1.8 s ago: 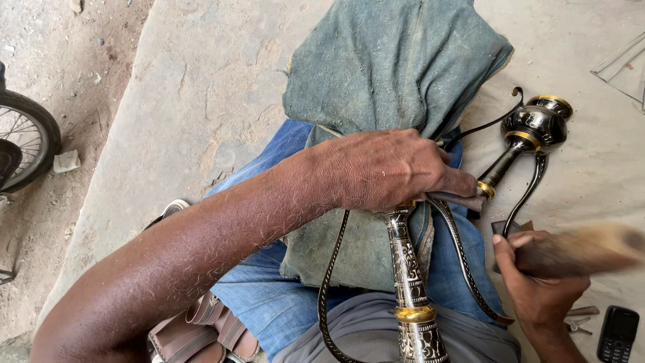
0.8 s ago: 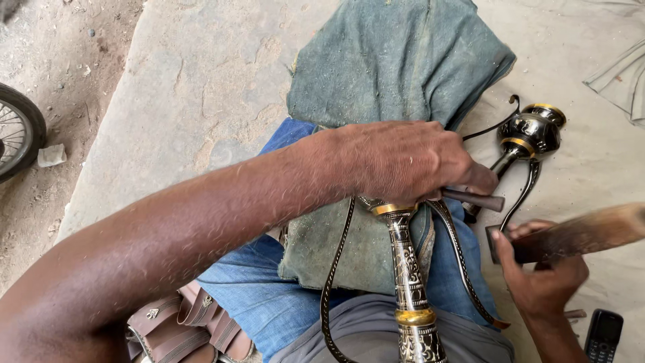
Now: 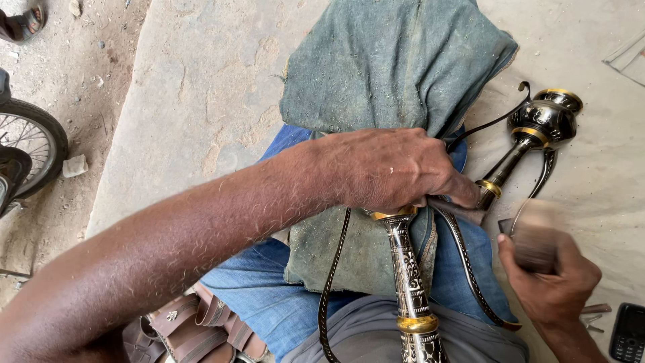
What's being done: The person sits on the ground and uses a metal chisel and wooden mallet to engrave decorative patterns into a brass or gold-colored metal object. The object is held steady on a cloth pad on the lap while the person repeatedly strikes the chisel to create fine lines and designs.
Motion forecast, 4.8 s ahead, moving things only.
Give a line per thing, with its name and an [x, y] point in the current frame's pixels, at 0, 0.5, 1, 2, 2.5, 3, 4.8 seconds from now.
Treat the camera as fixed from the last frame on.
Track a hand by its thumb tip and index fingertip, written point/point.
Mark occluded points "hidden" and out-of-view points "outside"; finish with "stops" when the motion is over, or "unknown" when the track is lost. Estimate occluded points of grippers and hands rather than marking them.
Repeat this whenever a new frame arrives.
wooden mallet stick: [537, 237] [585, 233] [532, 164] hidden hidden [518, 161] hidden
metal chisel: [456, 209] [443, 176] [423, 154] [396, 148] [373, 133] [398, 137] [444, 186]
left hand: [449, 188]/[495, 200] [420, 187]/[460, 158] [404, 183]/[428, 141] [395, 171]/[396, 133] [380, 164]/[372, 121] [396, 161]/[396, 128] [425, 187]/[461, 188]
right hand: [509, 246]/[527, 242] [529, 232]/[545, 240] [555, 193]/[581, 202] unknown

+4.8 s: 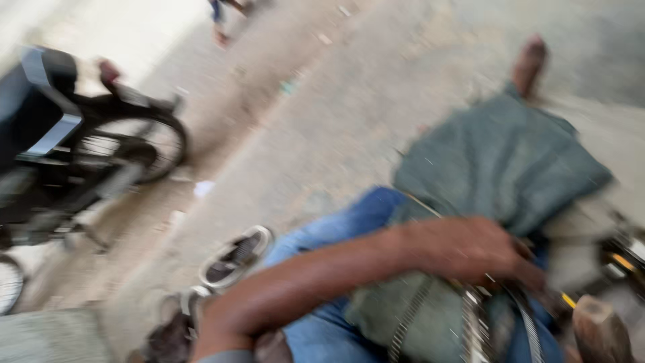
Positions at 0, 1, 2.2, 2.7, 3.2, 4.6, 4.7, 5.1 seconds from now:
wooden mallet stick: hidden outside outside outside outside [629, 333] outside outside
metal chisel: [534, 287] [546, 288] [513, 234] [502, 233] [561, 310] [548, 293] [548, 290] [536, 262]
left hand: [513, 283]/[552, 295] [511, 284]/[569, 282] [497, 256]/[517, 220] [499, 260]/[513, 219] [550, 283]/[582, 301] [515, 282]/[562, 278] [521, 291]/[568, 278] [508, 279]/[538, 257]

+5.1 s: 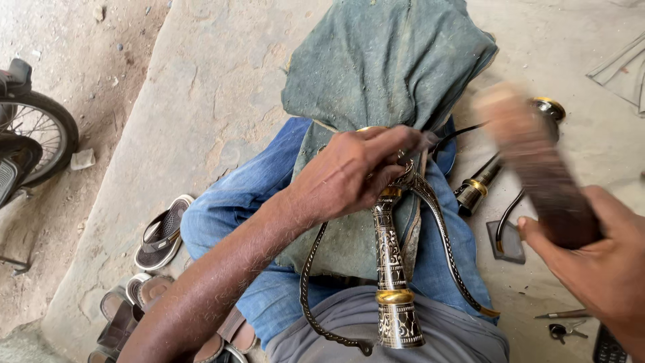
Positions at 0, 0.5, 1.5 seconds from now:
wooden mallet stick: [537, 169] [617, 116] [562, 245]
metal chisel: [418, 146] [401, 157] [436, 186]
left hand: [397, 171]/[419, 141] [396, 179]/[402, 148] [405, 190]/[448, 173]
right hand: [533, 226]/[551, 221] [549, 212]/[566, 202] [513, 260]/[525, 260]

